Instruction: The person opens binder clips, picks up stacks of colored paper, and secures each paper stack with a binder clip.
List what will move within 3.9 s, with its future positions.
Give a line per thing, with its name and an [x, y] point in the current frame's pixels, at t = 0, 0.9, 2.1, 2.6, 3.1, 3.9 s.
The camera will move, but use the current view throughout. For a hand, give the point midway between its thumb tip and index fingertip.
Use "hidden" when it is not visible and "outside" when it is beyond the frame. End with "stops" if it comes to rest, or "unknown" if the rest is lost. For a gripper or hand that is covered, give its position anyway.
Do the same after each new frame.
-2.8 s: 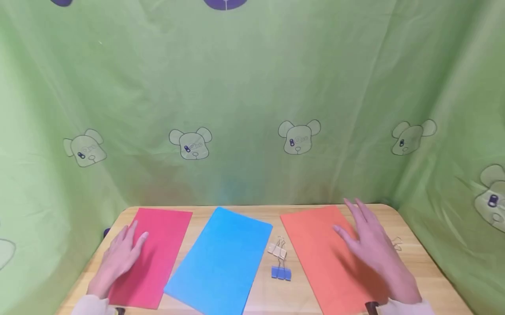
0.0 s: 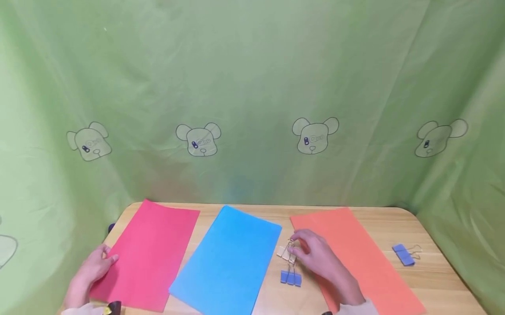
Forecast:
red paper stack: [148, 255] [142, 251] [141, 233] [135, 230] [142, 220] [144, 225]
beige binder clip: [286, 255] [287, 254] [293, 249] [295, 249] [295, 248] [296, 245]
left hand: [129, 254] [115, 248] [116, 226] [121, 224] [131, 231] [141, 231]

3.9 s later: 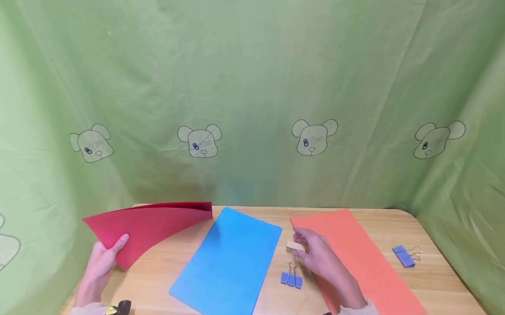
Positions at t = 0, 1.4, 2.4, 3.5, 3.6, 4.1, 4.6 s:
red paper stack: [145, 226] [156, 215] [156, 216] [180, 213] [180, 213] [160, 210] [167, 212]
beige binder clip: [296, 246] [295, 246] [297, 242] [299, 232] stops
left hand: [142, 232] [148, 232] [145, 235] [160, 225] [161, 224] [151, 230] [157, 233]
right hand: [305, 238] [304, 230] [310, 240] [317, 230] stops

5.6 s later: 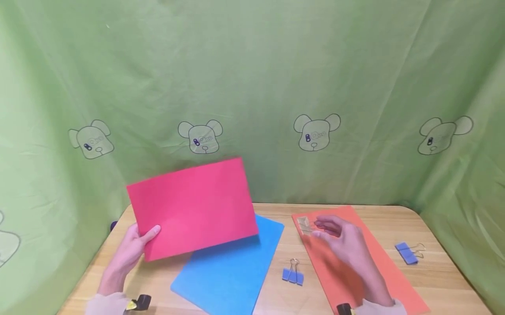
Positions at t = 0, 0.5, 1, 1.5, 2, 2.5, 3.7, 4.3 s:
red paper stack: [195, 209] [208, 213] [216, 218] [220, 220] [225, 222] [226, 223] [229, 226] [232, 228]
left hand: [175, 223] [188, 225] [192, 226] [198, 228] [201, 228] [201, 229] [204, 231] [206, 232]

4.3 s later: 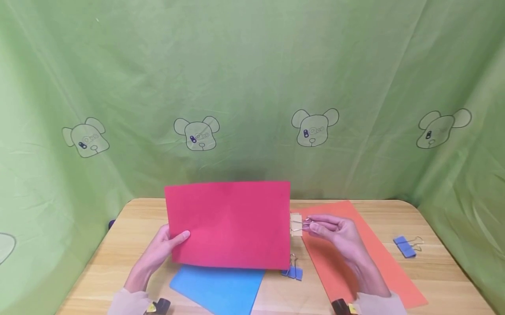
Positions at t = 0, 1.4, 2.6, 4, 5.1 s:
red paper stack: [230, 225] [234, 227] [234, 224] [228, 250] [221, 255]
beige binder clip: [297, 224] [291, 225] [288, 224] [283, 226] [275, 235]
left hand: [205, 229] [208, 230] [209, 231] [196, 248] [186, 255]
right hand: [322, 219] [316, 221] [312, 219] [306, 217] [297, 224]

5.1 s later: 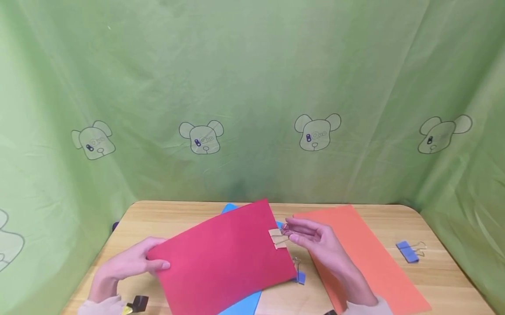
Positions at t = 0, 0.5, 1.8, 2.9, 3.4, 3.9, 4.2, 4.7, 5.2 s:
red paper stack: [224, 258] [214, 257] [151, 239] [152, 258] [153, 257] [156, 254] stops
beige binder clip: [278, 238] [265, 229] [187, 198] [181, 210] stops
blue binder clip: [299, 277] [299, 277] [295, 276] [294, 269] [299, 268] [302, 268] [301, 273] [304, 281] [304, 279]
left hand: [190, 257] [182, 248] [124, 252] [119, 271] [118, 269] [138, 249] [158, 242] [187, 223] [204, 216]
right hand: [300, 227] [296, 231] [302, 261] [306, 255] [309, 256] [309, 255] [311, 263] [314, 271] [314, 271]

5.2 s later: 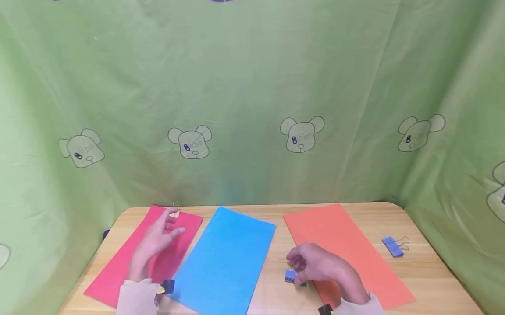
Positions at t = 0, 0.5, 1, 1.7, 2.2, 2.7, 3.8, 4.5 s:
blue paper stack: [224, 261] [224, 261] [225, 261] [228, 258] [230, 256] [226, 241] [230, 221] [227, 221]
blue binder clip: [292, 277] [294, 274] [295, 272] [295, 240] [297, 238] [300, 235] [304, 230] [306, 231]
left hand: [195, 220] [210, 245] [213, 255] [211, 253] [208, 249] [205, 227] [208, 209] [210, 212]
right hand: [303, 269] [305, 266] [305, 264] [305, 233] [307, 231] [311, 228] [316, 224] [318, 224]

